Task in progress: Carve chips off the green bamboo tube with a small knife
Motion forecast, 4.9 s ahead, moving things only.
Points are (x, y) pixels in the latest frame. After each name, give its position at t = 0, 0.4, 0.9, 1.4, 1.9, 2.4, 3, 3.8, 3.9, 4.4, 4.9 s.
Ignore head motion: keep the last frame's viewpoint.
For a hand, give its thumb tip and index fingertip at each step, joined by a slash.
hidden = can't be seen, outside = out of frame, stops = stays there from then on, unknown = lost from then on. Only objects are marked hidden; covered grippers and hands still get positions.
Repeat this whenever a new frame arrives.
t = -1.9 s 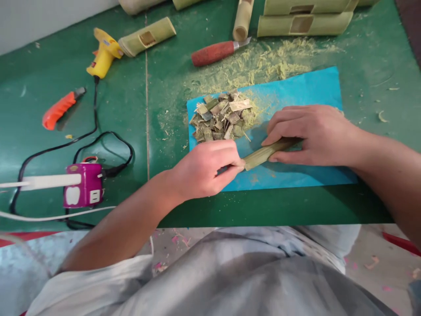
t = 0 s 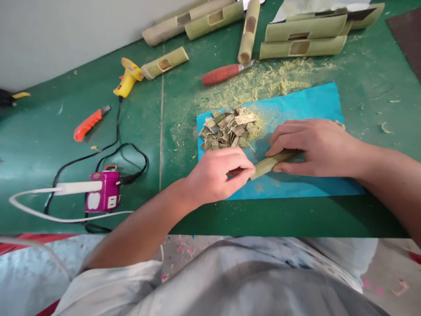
small dark knife: (234, 173) (232, 167) (233, 175) (233, 176) (233, 170) (232, 172) (234, 165) (233, 169) (235, 171) (242, 176) (239, 182)
left hand: (253, 170)/(253, 176) (247, 168)/(251, 166) (244, 171)/(246, 175) (245, 171)/(245, 176) (246, 169)/(246, 172) (245, 168)/(240, 179) (249, 165)/(239, 175) (250, 170)/(237, 180) (251, 170)/(237, 180) (255, 171)/(241, 184) (254, 175)/(243, 187)

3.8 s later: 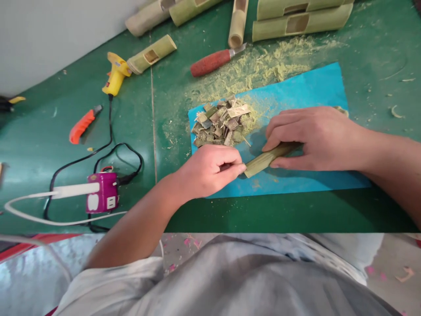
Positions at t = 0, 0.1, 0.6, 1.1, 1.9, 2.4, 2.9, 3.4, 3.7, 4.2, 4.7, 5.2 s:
small dark knife: (226, 166) (229, 167) (235, 172) (233, 179) (237, 169) (233, 168) (228, 168) (228, 167) (223, 164) (224, 165) (229, 175) (230, 174)
left hand: (245, 166)/(231, 177) (245, 166)/(231, 177) (249, 167)/(235, 181) (249, 171)/(237, 184) (251, 169)/(234, 180) (248, 168)/(230, 181) (247, 167)/(232, 179) (245, 166)/(229, 178) (238, 163)/(225, 176) (243, 161)/(246, 164) (246, 170)/(249, 169) (246, 172)/(249, 170)

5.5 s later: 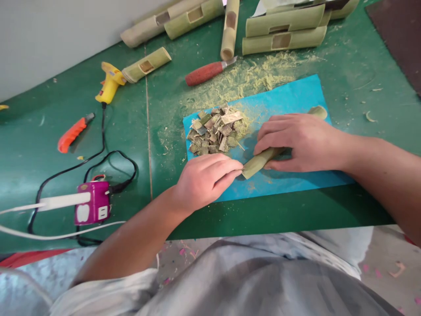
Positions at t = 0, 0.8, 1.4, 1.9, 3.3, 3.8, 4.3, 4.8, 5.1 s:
small dark knife: (237, 171) (223, 175) hidden hidden hidden hidden hidden (228, 163) (226, 163)
left hand: (239, 171)/(242, 170) (240, 169)/(242, 166) (240, 165)/(240, 172) (241, 163)/(238, 175) (244, 164)/(239, 176) (241, 164)/(238, 178) (241, 165)/(236, 177) (242, 157)/(243, 160) (243, 158)/(243, 159)
right hand: (266, 162)/(260, 160) (263, 160)/(260, 156) (263, 160)/(260, 153) stops

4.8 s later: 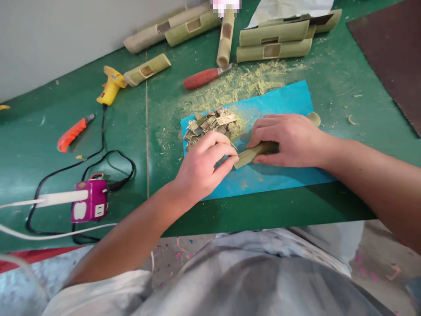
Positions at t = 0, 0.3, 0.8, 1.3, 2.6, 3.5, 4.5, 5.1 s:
small dark knife: (222, 162) (220, 161) (213, 161) (222, 163) (215, 163) (219, 163) (222, 168) (216, 174)
left hand: (235, 156)/(236, 159) (237, 157)/(236, 158) (232, 156)/(236, 152) (232, 158)/(234, 158) (230, 153)/(236, 153) (233, 157)/(233, 158) (236, 165)/(238, 165) (232, 167)/(238, 163)

